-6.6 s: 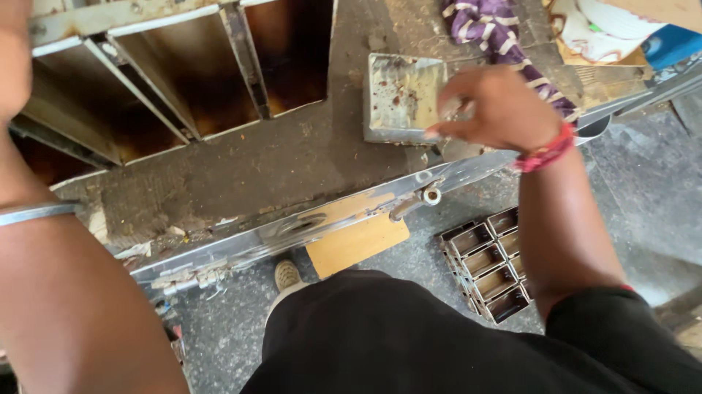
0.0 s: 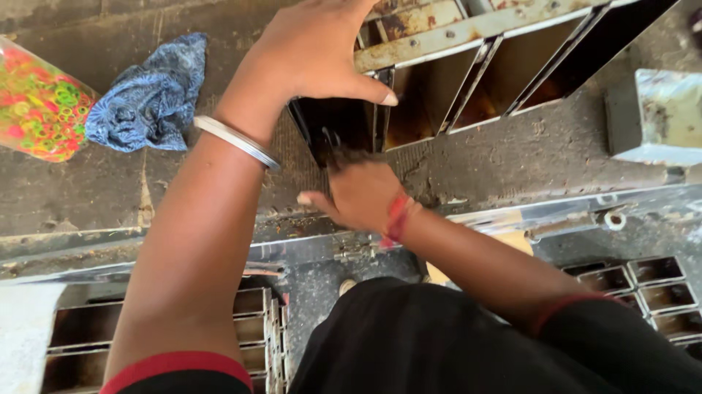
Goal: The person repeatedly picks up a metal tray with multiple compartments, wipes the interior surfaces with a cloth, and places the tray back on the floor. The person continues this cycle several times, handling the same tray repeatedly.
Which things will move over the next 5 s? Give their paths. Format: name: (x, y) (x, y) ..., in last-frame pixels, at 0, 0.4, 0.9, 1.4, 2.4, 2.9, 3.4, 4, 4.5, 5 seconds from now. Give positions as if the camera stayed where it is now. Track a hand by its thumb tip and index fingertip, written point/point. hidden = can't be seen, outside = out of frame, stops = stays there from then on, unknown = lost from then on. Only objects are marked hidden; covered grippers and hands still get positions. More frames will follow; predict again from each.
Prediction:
rusty four-compartment metal loaf tray: hidden (468, 56) (446, 59) (444, 55) (416, 68) (415, 78) (416, 79) (416, 81) (407, 83) (397, 84)
right hand: (301, 191)/(332, 154) (386, 156)/(386, 135) (329, 119)/(350, 85) (323, 120)/(347, 80) (436, 145)/(441, 89) (435, 154)/(428, 110) (408, 141)/(424, 104) (397, 153)/(436, 142) (463, 99)/(497, 55) (467, 101)/(493, 66)

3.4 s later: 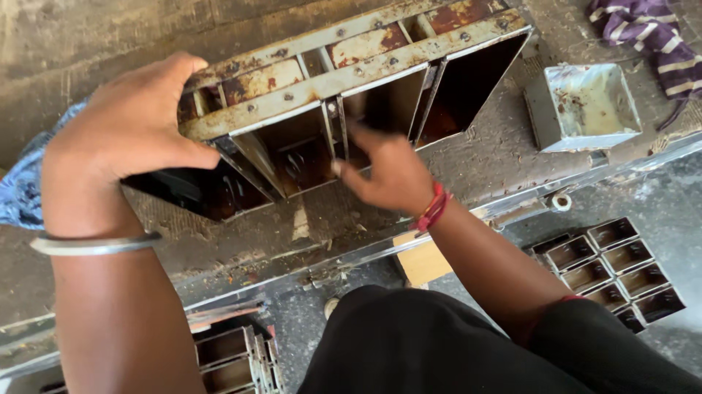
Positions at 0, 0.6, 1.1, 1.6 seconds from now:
rusty four-compartment metal loaf tray: (332, 109) (334, 111) (326, 113) (319, 113)
right hand: (339, 169)/(348, 129) (330, 184)/(370, 164) (381, 123)/(405, 75) (385, 124)/(403, 86)

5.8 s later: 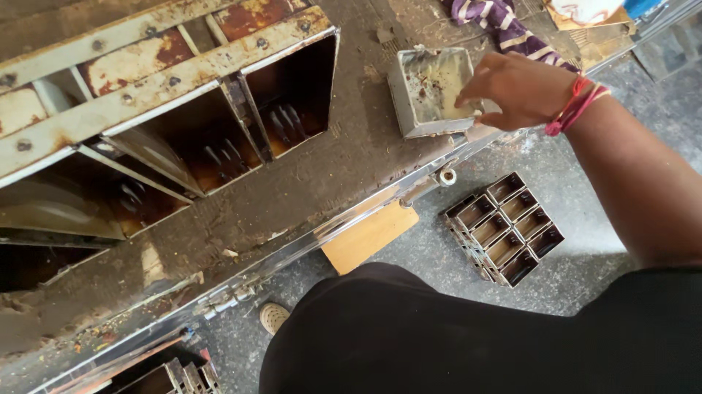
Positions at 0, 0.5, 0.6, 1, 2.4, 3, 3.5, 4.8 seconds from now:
rusty four-compartment metal loaf tray: hidden hidden hidden (141, 144) (132, 54) (185, 97) (216, 73) (245, 100)
right hand: (475, 123)/(453, 102) (469, 120)/(471, 117) (461, 124)/(465, 120) (445, 73)/(405, 117) (430, 175)/(413, 197) (417, 153)/(390, 173) (213, 274)/(175, 238) (149, 288)/(197, 259)

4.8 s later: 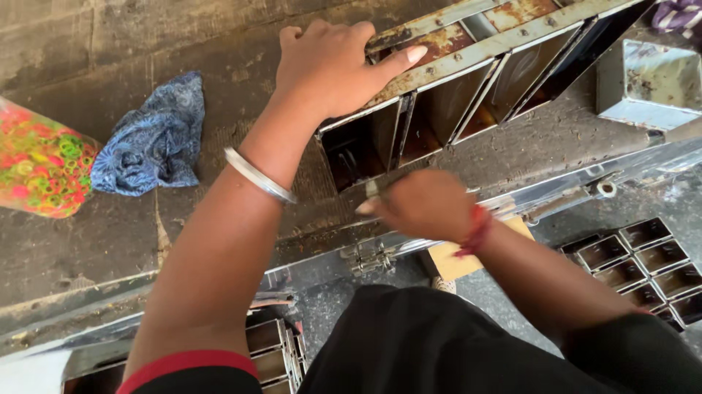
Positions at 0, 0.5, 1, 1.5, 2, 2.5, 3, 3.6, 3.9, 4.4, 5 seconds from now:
rusty four-compartment metal loaf tray: (483, 74) (480, 72) (467, 77) (430, 89) (422, 96) (426, 94) (426, 93) (409, 97) (394, 101) (389, 99) (376, 112)
left hand: (416, 59)/(365, 43) (414, 58)/(368, 34) (354, 127)/(352, 36) (387, 58)/(356, 7) (390, 53)/(359, 22) (395, 53)/(364, 18) (393, 54)/(364, 16) (390, 55)/(362, 18) (375, 60)/(356, 21) (377, 63)/(357, 20) (352, 77)/(325, 35)
right hand: (375, 210)/(401, 202) (382, 174)/(391, 151) (480, 150)/(484, 143) (477, 129)/(472, 87) (439, 120)/(450, 91) (422, 156)/(451, 111) (489, 109)/(498, 80) (484, 134)/(495, 120) (516, 95)/(527, 67) (496, 153)/(512, 122) (693, 92)/(699, 83)

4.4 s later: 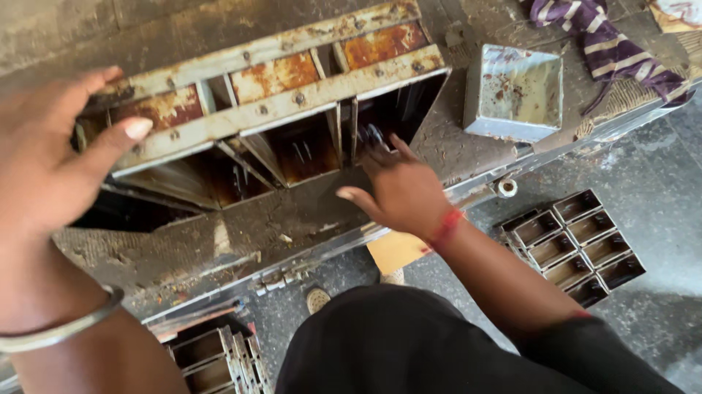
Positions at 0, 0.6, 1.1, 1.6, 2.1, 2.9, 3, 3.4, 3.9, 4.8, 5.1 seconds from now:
rusty four-compartment metal loaf tray: (230, 134) (235, 140) (239, 139) (239, 138) (246, 138) (242, 134) (241, 133) (244, 136) (236, 140) stops
small square metal grease tin: (514, 93) (514, 93) (514, 93) (514, 93) (514, 93) (514, 93) (514, 93) (528, 101) (523, 100) (527, 92) (521, 101)
left hand: (143, 126)/(110, 74) (151, 128)/(111, 78) (151, 132)/(118, 80) (154, 129)/(116, 73) (157, 130)/(116, 77) (156, 132)/(121, 78) (157, 130)/(122, 74) (155, 132)/(118, 74) (153, 133)/(117, 84) stops
right hand: (341, 192)/(362, 152) (531, 117)/(542, 104) (498, 172)/(517, 143) (514, 146)/(539, 111) (519, 115)/(527, 100) (517, 162)/(545, 137) (533, 145)/(550, 123) (546, 142)/(566, 104) (546, 136)/(535, 123) (485, 129)/(483, 107) (501, 147)/(510, 128)

